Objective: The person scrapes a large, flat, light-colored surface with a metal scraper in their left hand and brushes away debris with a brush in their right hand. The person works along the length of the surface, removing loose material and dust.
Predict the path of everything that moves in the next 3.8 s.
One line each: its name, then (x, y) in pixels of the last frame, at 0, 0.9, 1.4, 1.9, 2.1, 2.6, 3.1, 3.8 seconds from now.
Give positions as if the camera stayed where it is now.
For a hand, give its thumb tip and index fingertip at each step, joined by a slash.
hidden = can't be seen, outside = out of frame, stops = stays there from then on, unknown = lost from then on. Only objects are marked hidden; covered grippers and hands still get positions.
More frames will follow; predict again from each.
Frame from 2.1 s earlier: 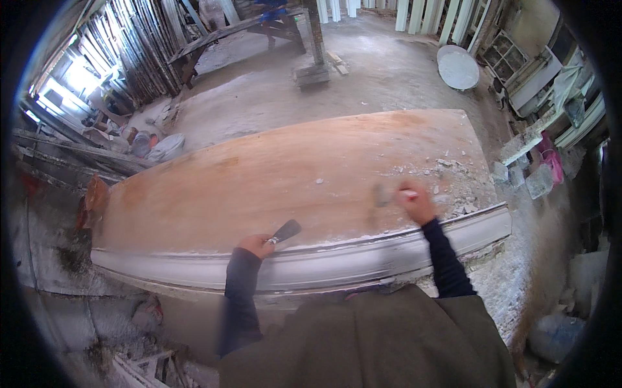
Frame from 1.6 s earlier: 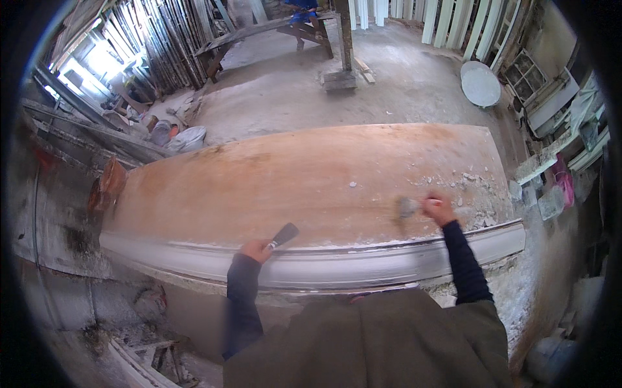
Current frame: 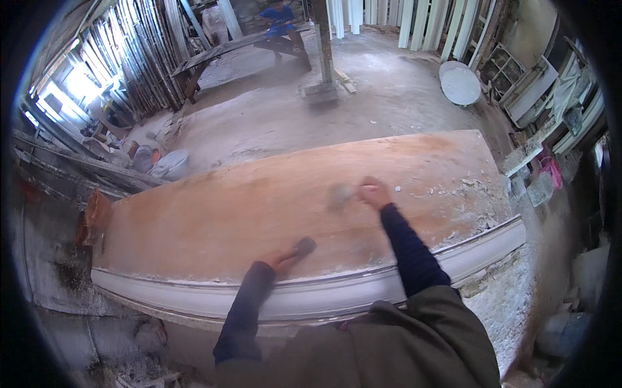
metal scraper: (302, 249) (398, 216) (380, 217) (382, 228) (378, 245) (377, 243) (364, 233) (300, 253)
paintbrush with red-tipped handle: (349, 193) (427, 198) (450, 223) (444, 228) (443, 228) (424, 233) (427, 231) (339, 222)
left hand: (292, 257)/(295, 246) (381, 226)/(387, 220) (375, 229)/(374, 225) (381, 235)/(378, 233) (376, 256)/(373, 253) (373, 253)/(371, 250) (357, 241)/(359, 234) (293, 268)/(293, 255)
right hand: (355, 190)/(356, 190) (441, 202)/(441, 204) (462, 230)/(462, 232) (456, 236)/(457, 234) (456, 236)/(456, 233) (435, 241)/(435, 241) (435, 236)/(437, 236) (351, 220)/(351, 216)

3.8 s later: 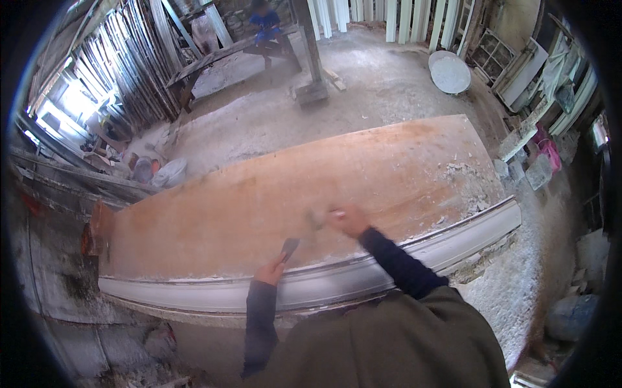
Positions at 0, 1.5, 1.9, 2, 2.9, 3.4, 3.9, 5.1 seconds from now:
metal scraper: (289, 250) (362, 192) (356, 181) (353, 177) (305, 223) (349, 236) (356, 239) (320, 238)
paintbrush with red-tipped handle: (322, 217) (447, 207) (452, 209) (449, 209) (398, 213) (335, 197) (420, 186) (435, 186)
left hand: (283, 265)/(283, 254) (363, 200)/(358, 193) (357, 192)/(352, 190) (356, 188)/(351, 187) (303, 241)/(299, 228) (339, 254)/(340, 241) (351, 250)/(354, 240) (317, 254)/(314, 243)
right hand: (333, 215)/(334, 211) (458, 211)/(459, 212) (463, 213)/(463, 213) (461, 213)/(462, 212) (403, 210)/(402, 209) (349, 194)/(350, 191) (429, 185)/(431, 187) (437, 184)/(437, 182)

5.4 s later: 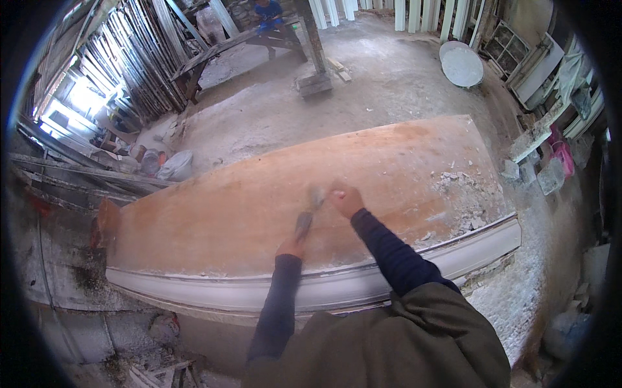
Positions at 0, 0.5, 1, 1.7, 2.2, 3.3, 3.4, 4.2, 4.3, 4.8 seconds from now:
metal scraper: (303, 225) (309, 223) (318, 213) (349, 194) (349, 189) (351, 187) (351, 191) (259, 235) (266, 243) (278, 245)
paintbrush with red-tipped handle: (323, 195) (407, 207) (397, 215) (406, 220) (407, 223) (414, 230) (413, 232) (310, 192) (342, 174) (368, 189)
left hand: (302, 238)/(300, 230) (308, 238)/(307, 231) (319, 229)/(317, 219) (351, 206)/(348, 203) (350, 199)/(348, 193) (351, 197)/(348, 196) (351, 190)/(349, 189) (264, 251)/(255, 241) (267, 261)/(259, 250) (278, 267)/(269, 254)
right hand: (337, 195)/(338, 194) (420, 211)/(421, 213) (410, 218)/(412, 220) (420, 226)/(421, 228) (419, 229)/(419, 230) (427, 237)/(428, 237) (425, 239)/(427, 239) (313, 188)/(316, 188) (350, 172)/(351, 172) (376, 190)/(376, 189)

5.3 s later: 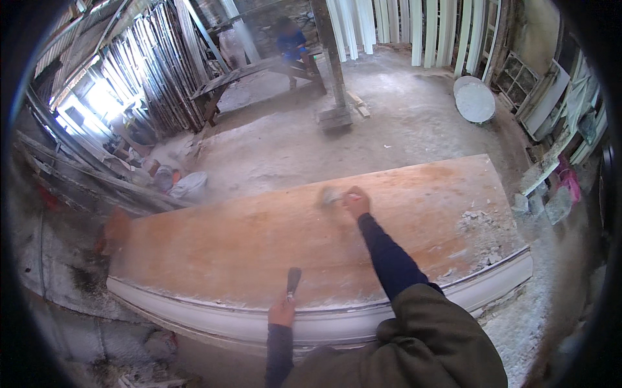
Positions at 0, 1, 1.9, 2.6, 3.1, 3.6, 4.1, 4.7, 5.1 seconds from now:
metal scraper: (293, 282) (345, 213) (322, 201) (350, 249) (406, 265) (434, 252) (426, 257) (450, 250) (450, 248)
paintbrush with red-tipped handle: (335, 197) (434, 257) (357, 247) (473, 213) (481, 217) (489, 249) (496, 257) (501, 263) (501, 265)
left hand: (293, 302)/(283, 292) (346, 222)/(343, 222) (327, 218)/(318, 205) (343, 268)/(336, 253) (398, 283)/(393, 269) (423, 265)/(425, 255) (420, 264)/(415, 262) (444, 256)/(441, 250) (441, 255)/(444, 251)
right hand: (341, 196)/(341, 196) (445, 265)/(446, 267) (368, 243)/(369, 240) (482, 212)/(482, 212) (485, 217)/(486, 217) (498, 251)/(497, 253) (509, 261)/(509, 264) (514, 264)/(514, 266) (514, 268)/(513, 270)

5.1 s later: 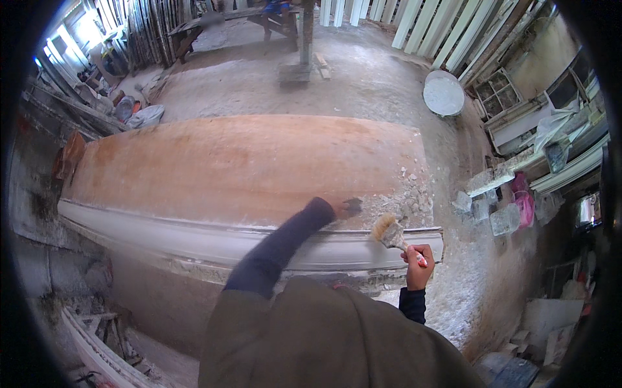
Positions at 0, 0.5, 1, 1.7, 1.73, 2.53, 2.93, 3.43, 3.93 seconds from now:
metal scraper: (351, 207) (351, 205) (327, 206) (352, 211) (355, 207) (270, 222) (275, 221) (280, 221) (277, 210)
paintbrush with red-tipped handle: (397, 238) (399, 237) (399, 236) (379, 219) (378, 218) (359, 200) (354, 210) (409, 212) (317, 216)
left hand: (338, 210)/(344, 207) (338, 207)/(345, 206) (320, 207)/(325, 206) (338, 214)/(341, 211) (345, 214)/(347, 211) (259, 234)/(260, 219) (265, 235)/(263, 221) (267, 233)/(265, 222) (264, 222)/(263, 211)

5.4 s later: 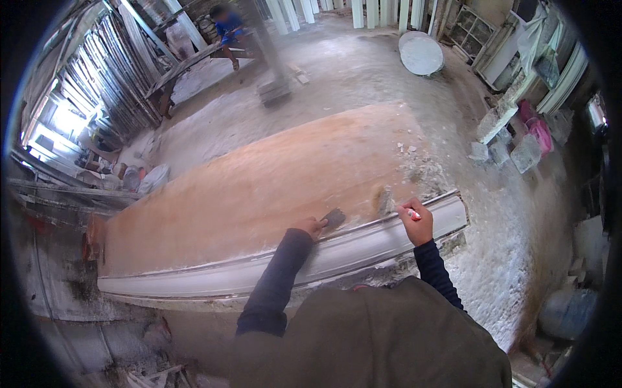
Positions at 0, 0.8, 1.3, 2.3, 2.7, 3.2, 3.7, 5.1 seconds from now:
metal scraper: (331, 219) (329, 215) (277, 226) (329, 201) (318, 202) (311, 204) (347, 202) (373, 204)
paintbrush with red-tipped handle: (392, 205) (386, 210) (327, 212) (401, 206) (480, 211) (492, 236) (472, 219) (453, 196)
left hand: (316, 224)/(321, 218) (319, 228)/(323, 222) (272, 240)/(274, 230) (327, 213)/(325, 208) (311, 215)/(315, 206) (302, 214)/(306, 206) (337, 210)/(340, 205) (370, 215)/(369, 206)
right hand: (402, 209)/(405, 209) (396, 214)/(399, 216) (336, 207)/(338, 204) (412, 212)/(415, 214) (503, 234)/(502, 234) (511, 258)/(507, 258) (494, 234)/(491, 236) (476, 204)/(474, 208)

